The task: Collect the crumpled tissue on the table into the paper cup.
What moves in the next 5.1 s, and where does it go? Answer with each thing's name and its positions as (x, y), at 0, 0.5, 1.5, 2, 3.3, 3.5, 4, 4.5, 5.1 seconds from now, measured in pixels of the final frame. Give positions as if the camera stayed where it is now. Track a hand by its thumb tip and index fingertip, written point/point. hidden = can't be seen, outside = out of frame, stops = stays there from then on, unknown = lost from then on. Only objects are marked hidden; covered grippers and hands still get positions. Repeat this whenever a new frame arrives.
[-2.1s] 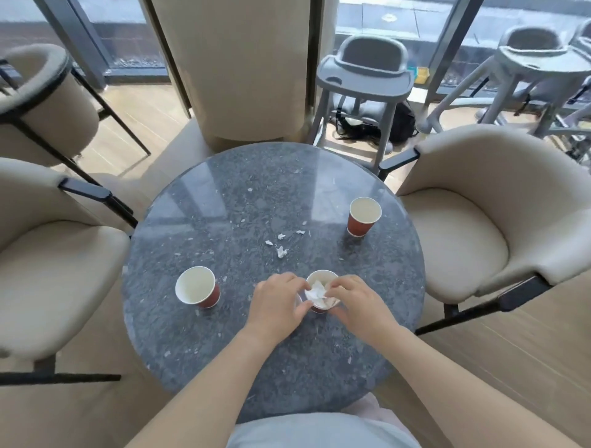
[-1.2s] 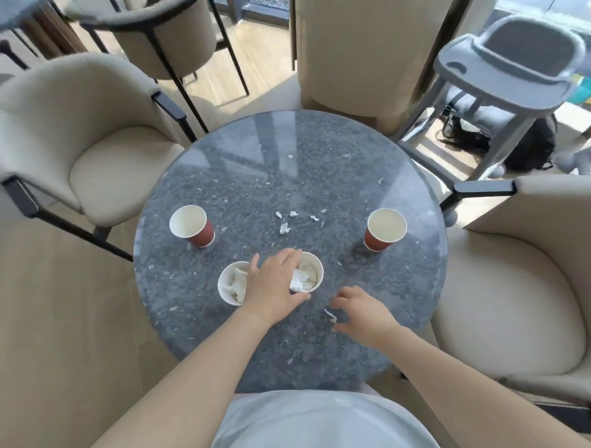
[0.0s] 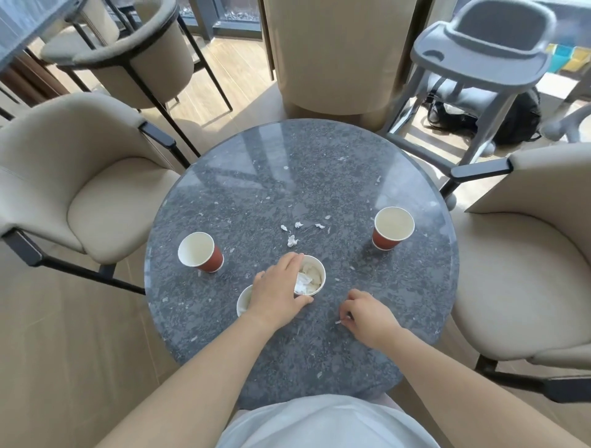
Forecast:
red paper cup with tissue: (308, 275) (297, 261) (300, 257) (300, 257) (300, 257) (300, 257) (300, 257) (303, 259) (343, 265)
empty red paper cup: (200, 252) (200, 252) (200, 252) (200, 252) (200, 252) (200, 252) (200, 252) (193, 247) (286, 240)
thin white tissue scrap: (340, 321) (307, 253) hidden hidden hidden hidden hidden hidden hidden
crumpled white tissue scrap: (292, 241) (292, 241) (292, 241) (292, 241) (295, 221) (295, 241) hidden hidden hidden
left hand: (313, 295)/(302, 252) (306, 278)/(290, 237) (284, 253)/(265, 222) (282, 251)/(264, 221) (274, 252)/(270, 228) (278, 249)/(280, 236) (242, 251)/(247, 244) (204, 260)/(211, 248) (282, 250)/(300, 237)
right hand: (343, 317)/(341, 315) (308, 256)/(309, 253) (318, 226)/(319, 222) (296, 230)/(295, 232) (299, 223)/(298, 221) (301, 244)/(299, 242) (295, 264)/(293, 257) (294, 281)/(295, 268) (344, 278)/(339, 274)

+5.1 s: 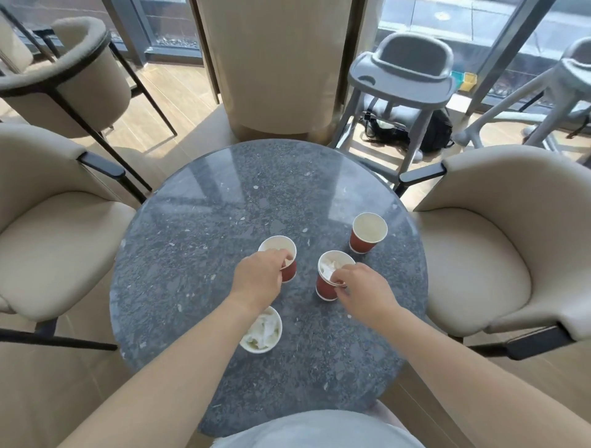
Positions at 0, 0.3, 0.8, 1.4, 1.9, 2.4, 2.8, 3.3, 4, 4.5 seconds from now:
red paper cup with tissue: (333, 272) (356, 271) (331, 242) (322, 272) (347, 265) (349, 267) (356, 266) (391, 251) (388, 206) (371, 230)
stack of red paper cups with tissue: (262, 331) (262, 331) (262, 331) (264, 324) (301, 289) (317, 271) (320, 270) (344, 264) (343, 247) (343, 240)
empty red paper cup: (279, 257) (316, 269) (314, 277) (316, 291) (346, 287) (350, 285) (355, 287) (388, 273) (388, 223) hidden
empty red paper cup: (368, 232) (368, 232) (368, 232) (368, 232) (368, 232) (368, 232) (368, 232) (368, 232) (368, 232) (367, 250)
left hand: (274, 267)/(289, 252) (308, 281)/(319, 273) (282, 286)/(285, 278) (253, 301)/(260, 300) (283, 276)/(286, 268) (309, 269)/(300, 249) (316, 289)/(321, 254) (345, 281)/(341, 248) (338, 264)/(337, 236) (340, 259)/(339, 229)
right hand: (339, 285)/(333, 282) (365, 284)/(355, 279) (341, 263)/(335, 260) (328, 291)/(323, 286) (363, 284)/(348, 277) (364, 286)/(349, 273) (366, 281)/(358, 277) (401, 265)/(393, 259) (400, 225)/(394, 222) (382, 246)/(373, 239)

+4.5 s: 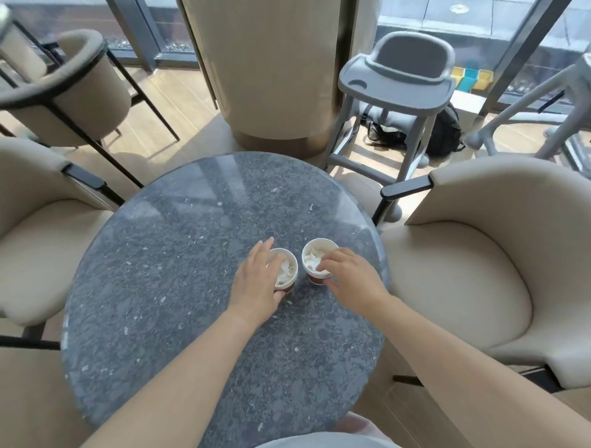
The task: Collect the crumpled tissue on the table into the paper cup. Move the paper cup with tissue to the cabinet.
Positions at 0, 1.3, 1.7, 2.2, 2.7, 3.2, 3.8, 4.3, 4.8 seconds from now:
red paper cup with tissue: (319, 258) (275, 345) outside outside hidden hidden hidden hidden hidden
stack of red paper cups with tissue: (284, 270) (223, 341) outside outside hidden hidden hidden hidden hidden
empty red paper cup: (316, 278) (258, 382) outside outside hidden hidden hidden hidden hidden
left hand: (282, 290)/(283, 256) (220, 356)/(231, 336) outside outside unknown
right hand: (326, 277)/(318, 268) (278, 378)/(269, 361) outside outside unknown

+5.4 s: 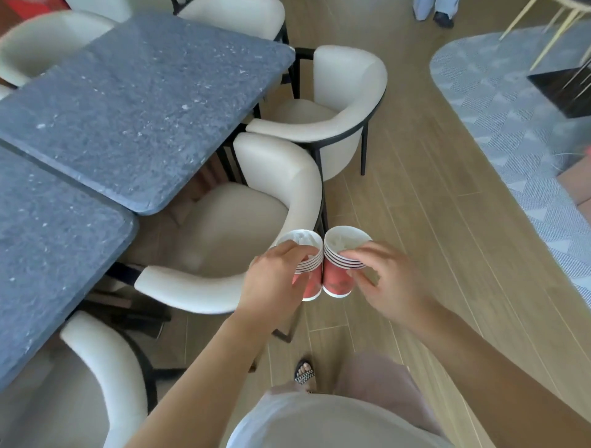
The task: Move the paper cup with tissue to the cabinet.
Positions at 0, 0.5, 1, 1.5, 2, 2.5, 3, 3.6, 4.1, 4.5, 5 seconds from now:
red paper cup with tissue: (346, 248) (403, 125) (437, 70) (434, 15) outside outside outside outside outside outside outside
stack of red paper cups with tissue: (304, 261) (374, 133) (414, 76) (414, 20) outside outside outside outside outside outside outside
empty red paper cup: (338, 282) (399, 145) (433, 85) (431, 26) outside outside outside outside outside outside outside
left hand: (304, 271)/(315, 253) (375, 140)/(382, 127) (414, 80)/(418, 71) (414, 24)/(418, 18) outside outside outside outside outside outside outside
right hand: (352, 269)/(341, 253) (410, 140)/(401, 128) (442, 81)/(434, 72) (438, 24)/(432, 16) outside outside outside outside outside outside outside

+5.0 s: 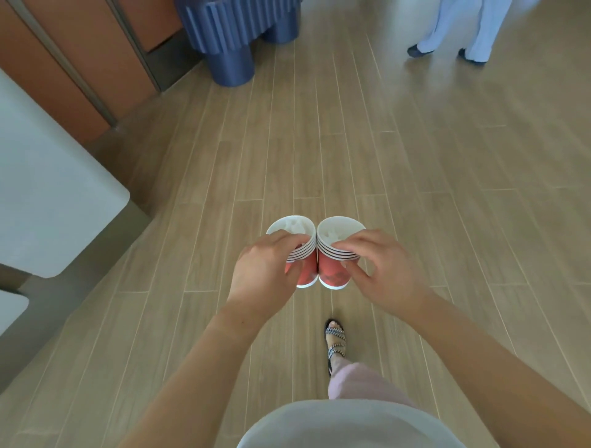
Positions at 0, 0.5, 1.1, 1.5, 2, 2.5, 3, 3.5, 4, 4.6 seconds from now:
red paper cup with tissue: (340, 239) (307, 117) (214, 46) (207, 17) outside outside outside outside outside outside
stack of red paper cups with tissue: (296, 248) (278, 122) (190, 47) (188, 17) outside outside outside outside outside outside
empty red paper cup: (332, 273) (303, 137) (211, 61) (206, 29) outside outside outside outside outside outside
left hand: (296, 261)/(306, 240) (279, 130)/(285, 116) (191, 48)/(196, 48) (189, 19)/(193, 18) outside outside outside outside outside outside
right hand: (349, 262)/(335, 245) (316, 132)/(304, 119) (219, 54)/(213, 49) (212, 25)/(206, 18) outside outside outside outside outside outside

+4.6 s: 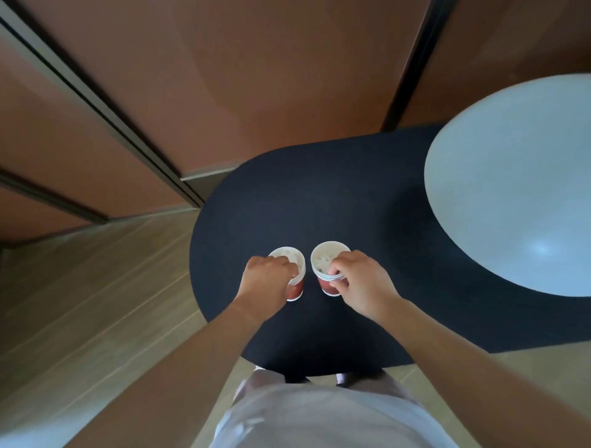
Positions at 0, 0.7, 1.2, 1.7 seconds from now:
red paper cup with tissue: (330, 262) (348, 255) (345, 251) (341, 256)
stack of red paper cups with tissue: (290, 270) (313, 270) (310, 263) (308, 266)
left hand: (285, 280)/(293, 269) (324, 280)/(321, 272) (313, 279)/(315, 270) (319, 279)/(315, 269)
right hand: (336, 279)/(335, 276) (357, 270)/(352, 270) (355, 265)/(350, 266) (353, 270)/(345, 267)

